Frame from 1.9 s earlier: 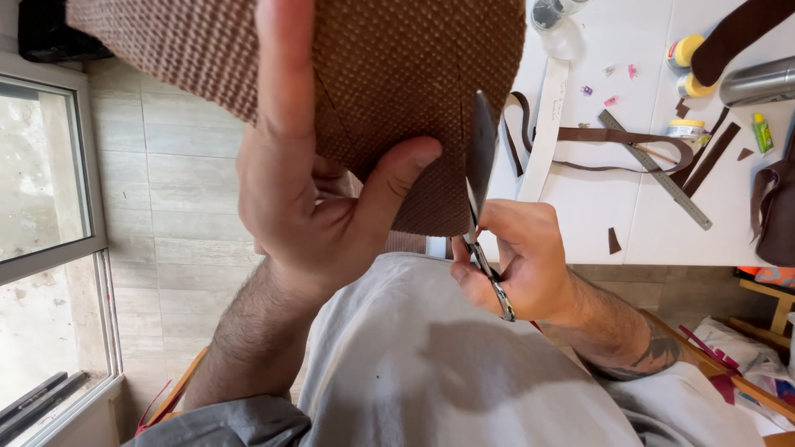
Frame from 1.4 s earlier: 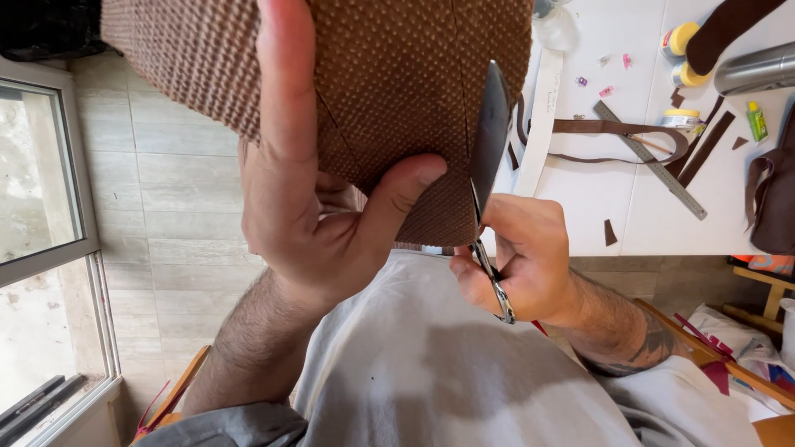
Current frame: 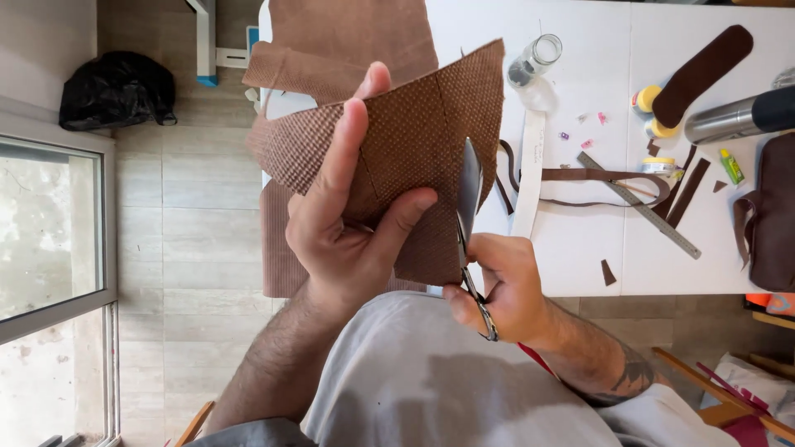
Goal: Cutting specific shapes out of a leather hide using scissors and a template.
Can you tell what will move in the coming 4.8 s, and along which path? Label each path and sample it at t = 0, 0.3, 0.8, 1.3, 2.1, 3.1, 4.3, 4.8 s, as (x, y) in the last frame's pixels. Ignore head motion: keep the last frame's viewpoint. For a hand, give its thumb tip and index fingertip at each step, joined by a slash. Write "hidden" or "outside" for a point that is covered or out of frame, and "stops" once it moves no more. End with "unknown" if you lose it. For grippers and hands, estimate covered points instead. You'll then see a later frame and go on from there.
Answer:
metal scissors with black handles: (466, 248) (465, 247) (460, 246) (458, 239) (461, 227) (471, 212) (515, 179) (540, 209)
textured brown leather piece: (404, 155) (404, 160) (398, 159) (406, 168) (410, 176) (407, 192) (431, 218) (457, 191)
left hand: (433, 185)/(349, 104) (432, 192)/(352, 114) (424, 191)/(343, 115) (401, 174)/(347, 130) (410, 180)/(359, 137) (424, 195)/(377, 144) (410, 228)/(384, 134) (435, 227)/(409, 179)
right hand: (451, 284)/(466, 280) (450, 282)/(469, 278) (454, 282)/(469, 284) (442, 278)/(458, 271) (444, 269)/(470, 272) (451, 258)/(471, 253) (472, 233)/(477, 206) (469, 223)/(489, 212)

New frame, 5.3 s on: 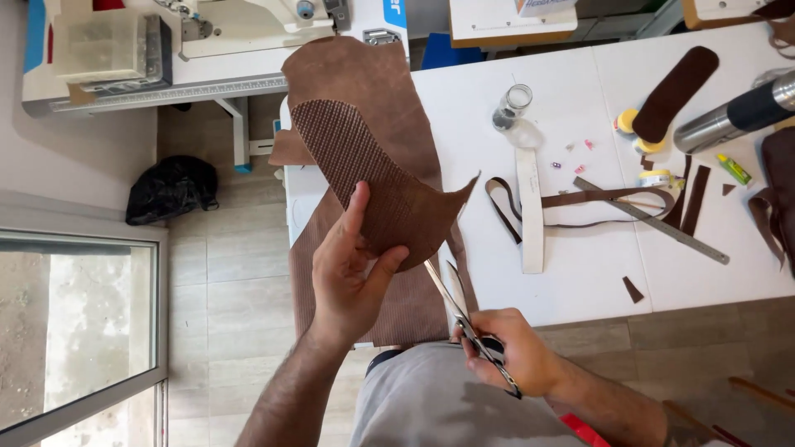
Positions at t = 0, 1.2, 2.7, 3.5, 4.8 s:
metal scissors with black handles: (465, 323) (457, 292) (456, 284) (452, 277) (453, 270)
left hand: (400, 244)/(357, 188) (406, 251)/(363, 196) (411, 233)/(361, 184) stops
right hand: (469, 356)/(456, 341) (458, 324)/(454, 312) (456, 315)/(454, 308) (454, 306)/(452, 308) (447, 300)/(461, 302)

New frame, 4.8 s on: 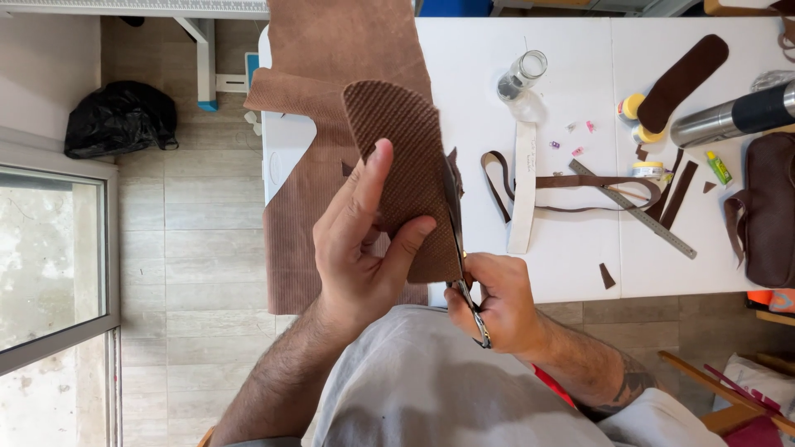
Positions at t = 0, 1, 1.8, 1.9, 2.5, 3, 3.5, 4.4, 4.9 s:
metal scissors with black handles: (461, 258) (470, 249) (468, 246) (472, 242) (480, 240) (481, 233) (504, 228) (484, 284) (487, 290)
textured brown leather piece: (407, 176) (430, 196) (428, 201) (436, 207) (445, 215) (447, 220) (440, 223) (446, 247) (450, 254)
left hand: (426, 215)/(375, 155) (435, 206)/(399, 152) (425, 204)/(387, 146) (431, 211)/(395, 154) (442, 220)/(410, 163) (447, 227)/(420, 169) (440, 228)/(389, 150) (446, 240)/(435, 252) (449, 249)/(438, 258)
right hand: (452, 290)/(466, 294) (464, 287)/(480, 287) (448, 287)/(464, 280) (446, 283)/(462, 275) (444, 279)/(471, 281) (445, 274)/(461, 271) (476, 258)/(475, 249) (478, 324)/(484, 315) (483, 328)/(485, 316)

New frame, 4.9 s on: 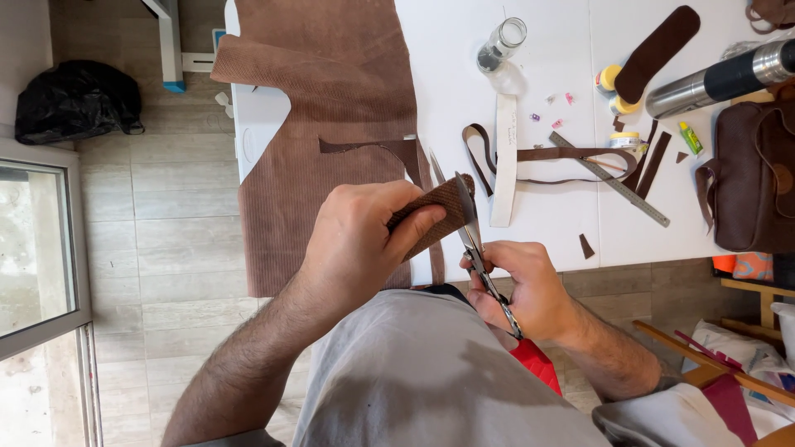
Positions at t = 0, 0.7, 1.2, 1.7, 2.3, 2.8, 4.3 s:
metal scissors with black handles: (473, 252) (467, 252) (466, 243) (460, 241) (494, 207) (490, 222) hidden
textured brown leather piece: (435, 214) (425, 213) (432, 218) (427, 234) (367, 220) (392, 216) (452, 223)
left hand: (433, 207)/(423, 219) (426, 207)/(415, 218) (427, 200)/(411, 230) (421, 208)/(404, 239) (353, 184)/(372, 164) (359, 185)/(367, 164) (442, 214)/(445, 195)
right hand: (470, 290)/(471, 279) (467, 289)/(469, 281) (456, 275)/(461, 266) (449, 273)/(456, 265) (489, 237)/(505, 227) (479, 244)/(489, 227) (460, 203)/(471, 205)

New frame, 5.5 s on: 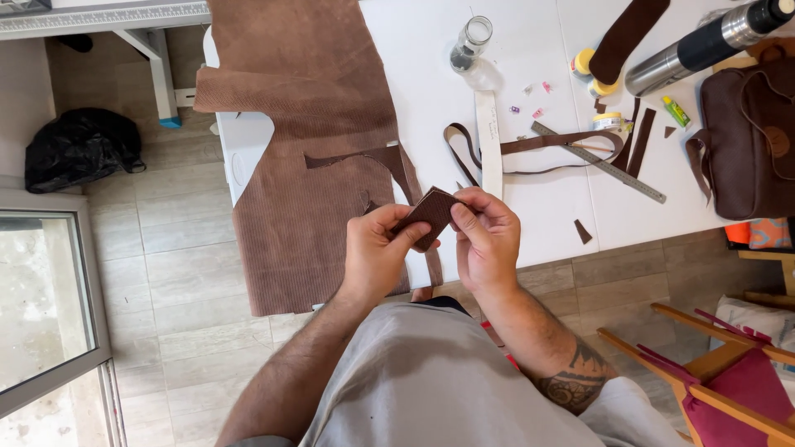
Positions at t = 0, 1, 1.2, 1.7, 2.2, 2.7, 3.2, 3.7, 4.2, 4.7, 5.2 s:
metal scissors with black handles: (460, 186) (460, 186) (460, 186) (460, 186) (460, 186) (460, 186) (460, 186) (483, 224) (476, 227) (432, 277) (419, 279)
textured brown leather piece: (430, 217) (428, 219) (423, 221) (420, 223) (422, 226) (424, 227) (412, 229) (399, 237) (377, 245) (395, 253) (394, 253)
left hand: (432, 227)/(429, 221) (421, 224)/(419, 210) (428, 211)/(427, 204) (426, 213)/(430, 208) (421, 217)/(427, 211) (432, 217)/(436, 213) (421, 209)/(426, 210) (401, 215)/(412, 222) (385, 225)/(391, 227) (389, 236)/(400, 237) (390, 237)/(402, 236)
right hand: (452, 205)/(454, 200) (453, 201)/(453, 202) (445, 206)/(444, 207) (449, 229)/(442, 229) (440, 233)/(444, 228) (448, 225)/(448, 223) (476, 224)/(482, 217) (478, 256)/(495, 228) (476, 255)/(493, 235) (429, 317)/(424, 295) (426, 310)/(437, 303)

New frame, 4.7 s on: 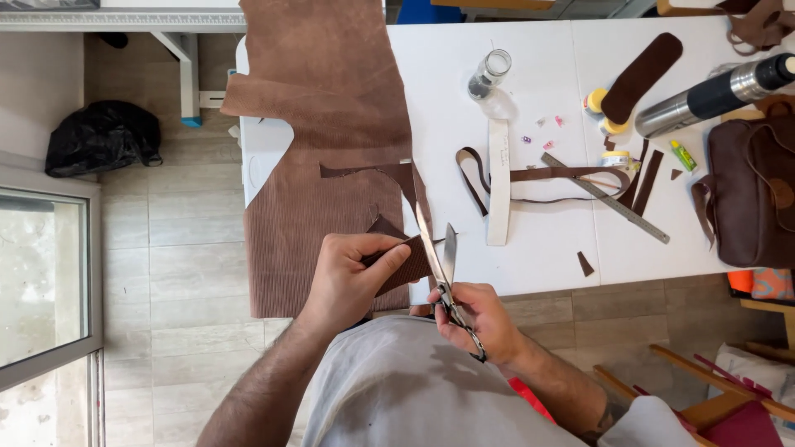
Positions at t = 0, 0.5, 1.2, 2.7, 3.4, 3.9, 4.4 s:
metal scissors with black handles: (445, 288) (436, 290) (442, 286) (473, 247) (480, 239) stops
textured brown leather piece: (404, 264) (403, 264) (411, 259) (384, 241) (404, 246) (412, 251) (478, 233)
left hand: (400, 248)/(410, 249) (401, 249)/(412, 249) (408, 246)/(419, 247) (393, 221)/(399, 223) (401, 252)/(402, 240) (401, 239)/(408, 247) (470, 235)/(471, 230)
right hand: (430, 332)/(426, 309) (428, 324)/(439, 319) (437, 317)/(440, 312) (473, 273)/(486, 253) (422, 242)/(431, 241) (426, 254)/(436, 256) (493, 243)/(498, 244)

